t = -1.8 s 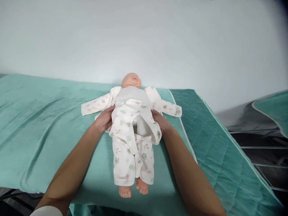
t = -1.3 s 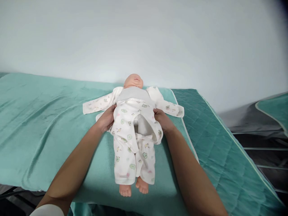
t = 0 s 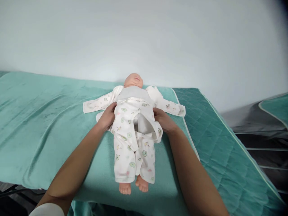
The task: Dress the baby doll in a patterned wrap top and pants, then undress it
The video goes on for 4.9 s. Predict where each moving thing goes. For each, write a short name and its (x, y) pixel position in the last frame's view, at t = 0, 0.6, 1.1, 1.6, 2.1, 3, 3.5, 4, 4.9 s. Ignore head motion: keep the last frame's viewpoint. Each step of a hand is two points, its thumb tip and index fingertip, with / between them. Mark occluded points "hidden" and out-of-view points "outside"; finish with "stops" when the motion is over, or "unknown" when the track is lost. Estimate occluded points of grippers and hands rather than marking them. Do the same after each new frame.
left hand: (122, 114)/(124, 106) (122, 114)/(125, 107) (121, 114)/(124, 108) (123, 113)/(125, 108) (123, 112)/(125, 108) (118, 101)/(121, 98) (121, 98)/(123, 100) (122, 93)/(121, 98) (119, 91)/(122, 92)
right hand: (145, 118)/(143, 114) (145, 116)/(143, 113) (146, 115)/(146, 110) (147, 111)/(147, 110) (146, 112)/(149, 110) (148, 104)/(147, 105) (146, 100)/(146, 102) (136, 100)/(138, 97) (142, 88)/(145, 93)

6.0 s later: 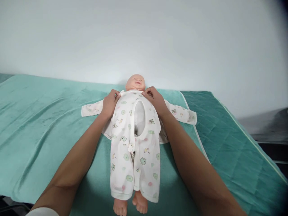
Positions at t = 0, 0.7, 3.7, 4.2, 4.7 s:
left hand: (120, 95)/(121, 95) (111, 104)/(113, 103) unknown
right hand: (143, 93)/(143, 95) (151, 109)/(147, 102) (154, 111)/(147, 110) unknown

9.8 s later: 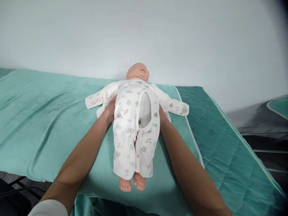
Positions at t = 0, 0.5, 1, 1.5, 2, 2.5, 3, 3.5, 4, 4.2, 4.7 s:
baby doll: (137, 88) (137, 88) (136, 89) (134, 92) stops
white patterned baby pants: (136, 127) (134, 126) (136, 123) (131, 131) (129, 134) (130, 137) (129, 133) (131, 140) (129, 140) (129, 138) (130, 144)
right hand: (146, 104)/(143, 100) (145, 106)/(147, 107) (146, 105)/(144, 102) (149, 159)/(151, 144) (145, 168)/(141, 164) (148, 186)/(145, 183) (147, 189)/(142, 187) (156, 195)/(154, 199) (134, 194)/(129, 182) (129, 177)/(125, 172) (139, 188)/(136, 186)

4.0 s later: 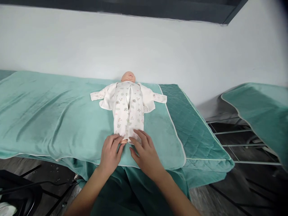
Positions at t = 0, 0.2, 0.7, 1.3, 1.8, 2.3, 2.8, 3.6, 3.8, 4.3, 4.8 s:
white patterned wrap top: (148, 98) (148, 98) (148, 98) (148, 96) (148, 96) (148, 97) (148, 101) (149, 100) (149, 100) (148, 100) (130, 99)
left hand: (123, 144)/(124, 137) (121, 144)/(124, 140) (113, 144)/(117, 142) (117, 113)/(121, 111) (119, 109)/(121, 103) (115, 114)/(115, 116) (109, 108)/(111, 110) (119, 101)/(115, 104) (127, 104)/(126, 106) (117, 86)/(114, 87) (128, 78)/(129, 78)
right hand: (133, 147)/(130, 138) (129, 139)/(126, 136) (136, 140)/(134, 137) (141, 113)/(138, 111) (139, 113)/(139, 114) (140, 115)/(139, 117) (155, 107)/(154, 105) (157, 97)/(155, 96) (157, 96)/(153, 96) (156, 90)/(148, 94) (138, 78)/(135, 82)

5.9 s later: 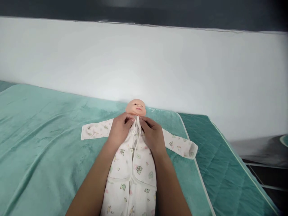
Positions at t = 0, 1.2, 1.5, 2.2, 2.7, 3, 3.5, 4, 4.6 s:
left hand: (133, 119)/(135, 122) (130, 122)/(132, 119) (130, 125)/(134, 123) (130, 124)/(133, 124) (131, 125)/(135, 126) (131, 124)/(135, 121) (128, 125)/(135, 124) stops
right hand: (141, 120)/(137, 119) (135, 125)/(136, 123) (136, 124)/(136, 124) (137, 121)/(137, 133) (141, 120)/(137, 129) (143, 119)/(139, 127) (142, 119)/(138, 125) (142, 118)/(138, 125) (136, 124)/(131, 129)

